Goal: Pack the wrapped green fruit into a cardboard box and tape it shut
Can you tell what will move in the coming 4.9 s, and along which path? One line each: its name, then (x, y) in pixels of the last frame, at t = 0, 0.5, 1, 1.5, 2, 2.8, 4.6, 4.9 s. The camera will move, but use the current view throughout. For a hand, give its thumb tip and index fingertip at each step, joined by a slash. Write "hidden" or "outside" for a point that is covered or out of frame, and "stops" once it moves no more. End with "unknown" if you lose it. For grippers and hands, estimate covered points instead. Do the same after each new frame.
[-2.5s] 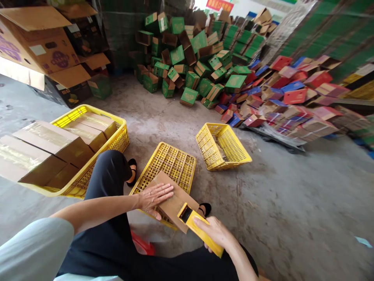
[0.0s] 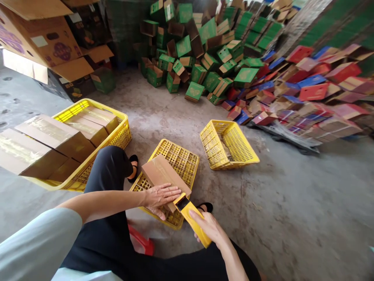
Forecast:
yellow tape dispenser: (192, 217) (197, 225) (198, 225) (203, 234) (199, 230) (195, 224) (185, 170) (186, 172)
left hand: (168, 219)/(182, 195) (167, 218)/(180, 195) (173, 224)/(187, 201) (172, 223)/(185, 202) (173, 228)/(186, 203) (158, 159)/(154, 165) stops
right hand: (190, 209)/(192, 218) (195, 216)/(198, 228) (195, 217)/(197, 227) (199, 225)/(205, 239) (196, 219)/(199, 234) (192, 213)/(196, 225) (192, 170)/(193, 170) (193, 188)/(191, 188)

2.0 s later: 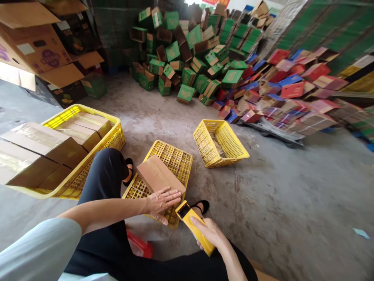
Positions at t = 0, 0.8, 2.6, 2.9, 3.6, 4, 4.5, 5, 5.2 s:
small brown cardboard box: (161, 181) (163, 184) (163, 184) (163, 185) (166, 191) (164, 191) (165, 191) (164, 191) (163, 189)
yellow tape dispenser: (195, 224) (191, 220) (179, 169) stops
left hand: (169, 225)/(181, 200) (153, 159)/(149, 165) (151, 159)/(150, 165) (150, 161)/(149, 168) (149, 174)/(146, 166) (160, 193)/(165, 182) (157, 189)/(158, 175) (172, 198)/(172, 181) (164, 199)/(165, 182)
right hand: (191, 214)/(194, 228) (187, 208)/(191, 220) (185, 168)/(187, 168) (187, 185)/(186, 185) (189, 192)/(187, 189) (163, 195)/(163, 182) (166, 194)/(172, 184) (166, 192)/(168, 180) (177, 186)/(183, 180)

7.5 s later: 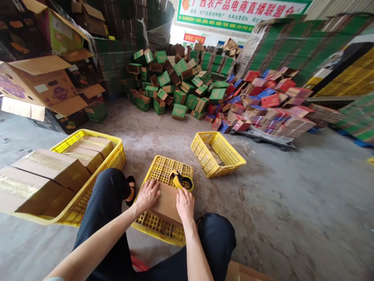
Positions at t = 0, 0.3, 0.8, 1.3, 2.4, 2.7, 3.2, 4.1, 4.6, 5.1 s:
left hand: (158, 191)/(160, 183) (163, 219)/(165, 200) (160, 211)/(159, 203) (162, 224)/(169, 215) (163, 203)/(161, 188) (165, 210)/(166, 196) (161, 203)/(159, 188) (168, 217)/(169, 199) (155, 193)/(151, 182) (152, 187)/(150, 180)
right hand: (179, 195)/(178, 189) (167, 210)/(171, 197) (181, 208)/(180, 210) (178, 222)/(175, 219) (178, 207)/(184, 198) (169, 207)/(168, 196) (157, 208)/(157, 194) (168, 216)/(170, 202) (186, 203)/(193, 201) (192, 202)/(192, 198)

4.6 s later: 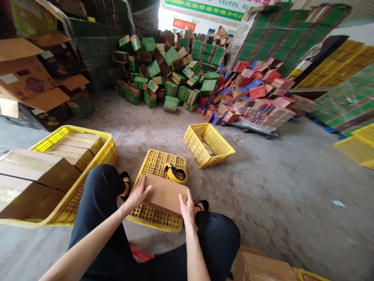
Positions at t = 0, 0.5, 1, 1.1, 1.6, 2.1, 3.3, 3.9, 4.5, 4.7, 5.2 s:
small brown cardboard box: (165, 195) (164, 194) (162, 193) (162, 193) (162, 193) (163, 193) (160, 196) (162, 196) (162, 189) (162, 187) (157, 191)
left hand: (151, 186)/(146, 175) (147, 180)/(144, 174) (152, 196)/(142, 180) (154, 200)/(147, 183) (150, 199)/(155, 187) (147, 189)/(145, 176) (147, 197)/(154, 182) (155, 197)/(156, 184) (154, 204)/(157, 187) (153, 202)/(156, 186) (152, 196)/(155, 184)
right hand: (181, 193)/(188, 190) (186, 191)/(186, 188) (169, 202)/(183, 196) (164, 204)/(177, 195) (150, 197)/(155, 186) (176, 196)/(183, 191) (148, 201)/(151, 184) (163, 203)/(168, 188) (161, 206)/(169, 187) (159, 203)/(168, 185) (156, 199)/(161, 186)

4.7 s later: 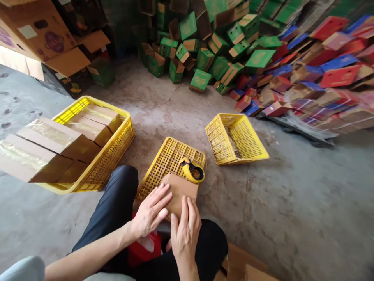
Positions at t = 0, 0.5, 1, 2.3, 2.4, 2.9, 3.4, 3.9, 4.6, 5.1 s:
small brown cardboard box: (178, 199) (172, 203) (172, 205) (175, 209) (172, 209) (170, 208) (171, 211) (170, 209) (171, 212) (171, 213)
left hand: (166, 214)/(172, 196) (166, 209)/(171, 193) (169, 211)/(175, 197) (172, 208)/(176, 192) (172, 207)/(177, 190) (166, 196)/(170, 182) (162, 221)/(164, 203) (163, 213)/(167, 199) (163, 206)/(167, 188) (153, 219)/(164, 209)
right hand: (173, 216)/(186, 200) (171, 213)/(177, 196) (180, 198)/(181, 184) (179, 211)/(189, 195) (177, 208)/(178, 191) (179, 205)/(187, 190) (190, 208)/(190, 192) (170, 209)/(170, 192) (168, 222)/(178, 207) (158, 205)/(160, 189)

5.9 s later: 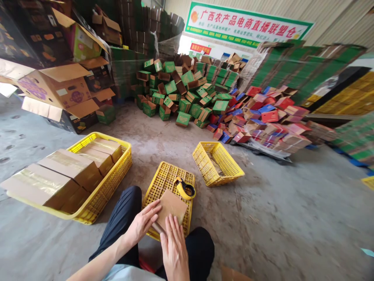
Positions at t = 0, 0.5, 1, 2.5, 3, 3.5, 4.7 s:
small brown cardboard box: (170, 213) (169, 214) (171, 214) (169, 213) (171, 213) (172, 214) (156, 210)
left hand: (156, 216)/(162, 206) (157, 214)/(162, 206) (166, 227)/(172, 215) (159, 225)/(165, 216) (157, 217)/(162, 206) (169, 224)/(172, 208) (145, 204)/(151, 194)
right hand: (163, 235)/(166, 217) (176, 212)/(184, 198) (166, 238)/(173, 222) (165, 214)/(163, 201) (157, 230)/(159, 213) (168, 239)/(174, 223) (162, 228)/(165, 215)

